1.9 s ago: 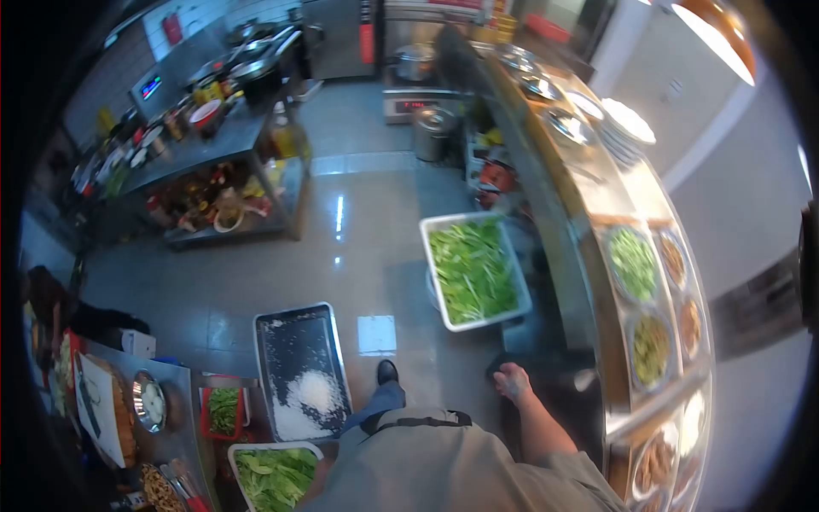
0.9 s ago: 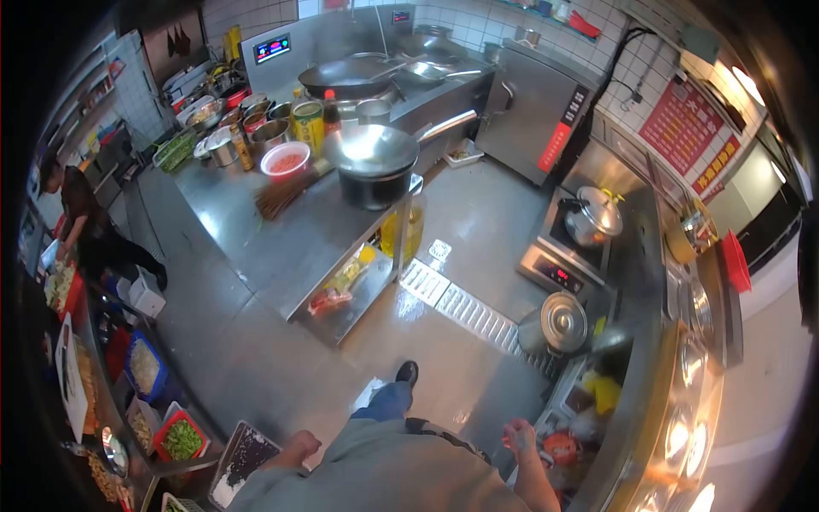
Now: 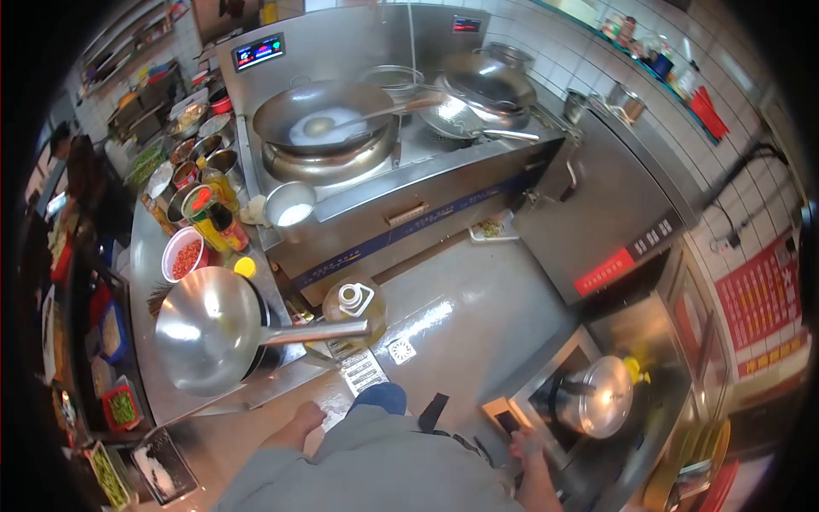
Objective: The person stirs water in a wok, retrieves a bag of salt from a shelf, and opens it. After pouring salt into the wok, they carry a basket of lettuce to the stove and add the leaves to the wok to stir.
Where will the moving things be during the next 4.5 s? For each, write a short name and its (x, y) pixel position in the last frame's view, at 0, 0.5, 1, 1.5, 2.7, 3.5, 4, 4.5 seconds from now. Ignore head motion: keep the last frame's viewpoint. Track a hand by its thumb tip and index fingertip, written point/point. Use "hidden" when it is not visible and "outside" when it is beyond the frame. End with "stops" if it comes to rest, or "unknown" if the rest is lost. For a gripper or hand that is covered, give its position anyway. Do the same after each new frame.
long-handled steel ladle: (365, 116) (365, 116) (373, 111) (395, 85) (423, 74) (428, 72) (430, 62) (431, 51)
left hand: (323, 416)/(316, 419) (374, 368)/(374, 370) (438, 309)/(437, 311) (481, 307)/(482, 309) (478, 296)/(477, 302) (461, 274)/(456, 288) (491, 289)/(491, 300) (462, 271)/(457, 285)
right hand: (512, 435)/(515, 430) (512, 254)/(514, 257) (422, 89)/(414, 102) (437, 95)/(430, 91) (436, 76)/(435, 79) (473, 73)/(463, 77) (443, 79)/(440, 76) (473, 53)/(478, 56)

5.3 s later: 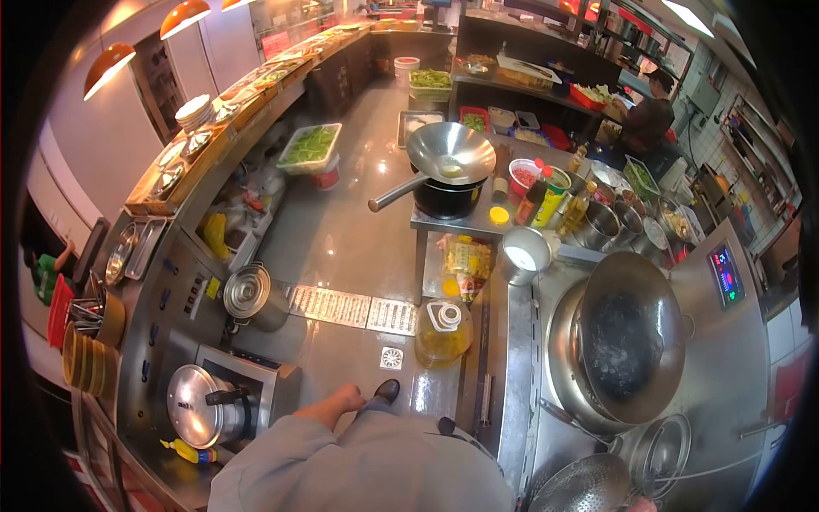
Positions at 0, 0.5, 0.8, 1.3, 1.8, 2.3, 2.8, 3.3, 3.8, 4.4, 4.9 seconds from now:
long-handled steel ladle: (649, 471) (679, 453) (663, 436) (650, 476) (670, 442) (671, 449) (659, 470) (657, 440) (652, 489) (673, 471) (652, 446)
left hand: (364, 403)/(358, 397) (386, 391)/(382, 386) (390, 390)/(385, 384) (372, 400)/(368, 395) (466, 396)/(469, 378) (485, 407)/(480, 373) (479, 441)/(484, 416) (449, 408)/(448, 399) (378, 394)/(369, 385) (412, 381)/(406, 372) (403, 382)/(396, 373)
right hand: (649, 501)/(645, 504) outside outside (641, 500)/(639, 503) outside outside/(634, 507) outside/(647, 498) outside (623, 505)/(628, 505) outside/(649, 509) outside/(605, 499)

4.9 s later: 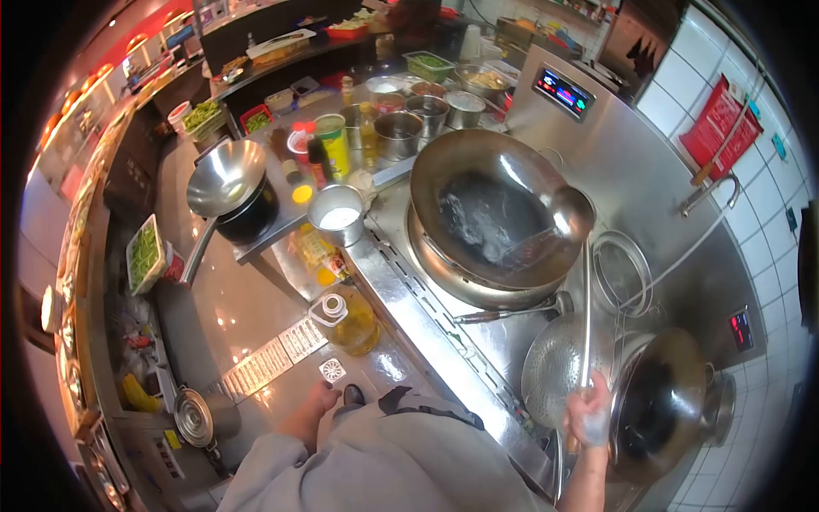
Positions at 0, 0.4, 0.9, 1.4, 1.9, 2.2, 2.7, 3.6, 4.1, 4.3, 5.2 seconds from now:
long-handled steel ladle: (587, 294) (535, 313) (528, 316) (610, 347) (626, 367) (600, 315) (511, 230) (433, 200) hidden hidden hidden
left hand: (340, 392)/(331, 388) (346, 396)/(339, 389) (369, 378)/(363, 368) (396, 371)/(393, 361) (377, 379)/(370, 369) (336, 401)/(327, 394) (305, 411)/(297, 409) unknown
right hand: (573, 396)/(582, 369) (529, 407)/(541, 384) (516, 403)/(527, 384) (557, 433)/(572, 413) (557, 451)/(571, 433) (553, 411)/(563, 392) (500, 323)/(506, 303) unknown

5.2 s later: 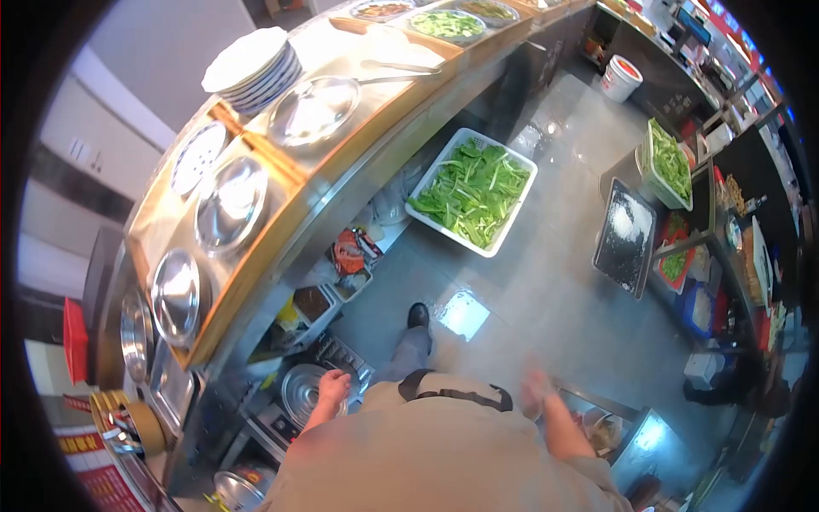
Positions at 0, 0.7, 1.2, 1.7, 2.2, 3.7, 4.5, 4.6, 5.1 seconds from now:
white basket of dark green lettuce: (472, 191) (472, 191) (479, 184) (462, 195) (438, 183) (448, 151) stops
blue and white salt bag: hidden hidden (311, 182) (311, 182) (305, 188) (322, 229) (439, 291) (442, 288) (550, 260)
left hand: (349, 375)/(345, 371) (426, 205)/(416, 200) (424, 191)/(420, 189) (397, 178)/(389, 168) (343, 190)/(340, 194) (353, 203)/(347, 200) (453, 256)/(452, 252) (461, 252)/(461, 250) (563, 219)/(571, 204)
right hand: (526, 382)/(525, 379) (516, 262)/(520, 262) (500, 231)/(503, 225) (499, 211)/(500, 207) (466, 183)/(464, 183) (456, 260)/(456, 255) (479, 268)/(481, 261) (492, 263)/(495, 259) (594, 239)/(596, 238)

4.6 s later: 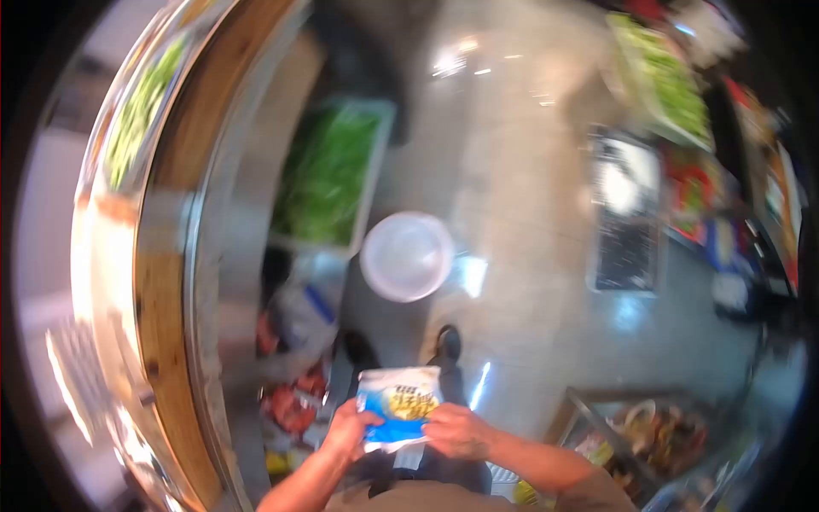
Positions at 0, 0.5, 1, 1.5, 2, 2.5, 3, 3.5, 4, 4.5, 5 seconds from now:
blue and white salt bag: (399, 407) (542, 383) (678, 437) (753, 366) (802, 283) (778, 230) (788, 233) (789, 229) (794, 236) (793, 236) (787, 231)
left hand: (385, 423)/(386, 407) (535, 490)/(562, 456) unknown
right hand: (436, 441)/(438, 438) outside unknown

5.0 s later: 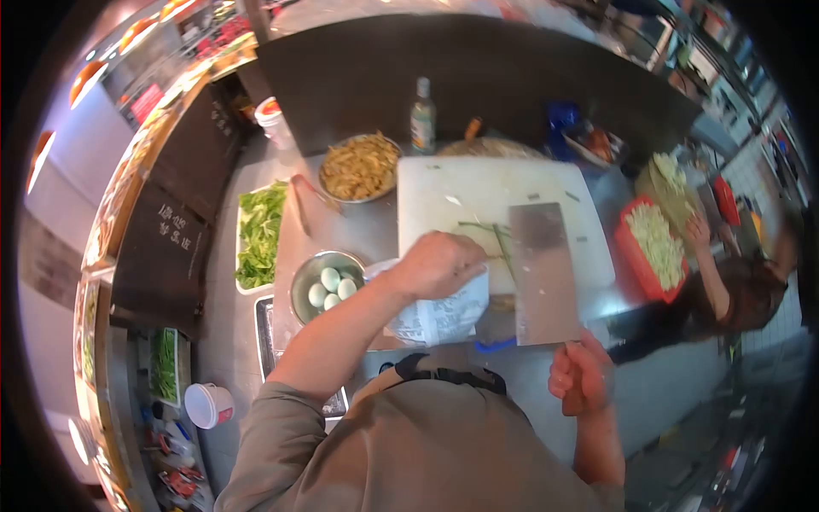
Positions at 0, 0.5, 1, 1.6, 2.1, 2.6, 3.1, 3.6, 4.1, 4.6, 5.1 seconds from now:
blue and white salt bag: (438, 308) (439, 316) (417, 309) (425, 311) (407, 314) (415, 320) (413, 318) (396, 317) (426, 356) (539, 489) outside
cleaver with wooden handle: (545, 284) (503, 272) (477, 294) (551, 198) stops
left hand: (480, 269)/(479, 265) (486, 278)/(486, 274) (478, 269)/(481, 265) (464, 244)/(464, 240) (429, 245)/(429, 242) (427, 270)/(427, 263) (374, 319)/(382, 297) (396, 335)/(392, 277) (420, 374)/(428, 325) (492, 430)/(514, 395) (548, 494)/(565, 482)
right hand: (576, 345)/(566, 332) (528, 327)/(520, 320) (509, 342)/(503, 337) (559, 256)/(564, 238) (446, 328)/(451, 292) (423, 318)/(430, 297) (409, 312)/(419, 303) (375, 315)/(401, 296) (420, 340)/(434, 353) (528, 485)/(537, 491) outside

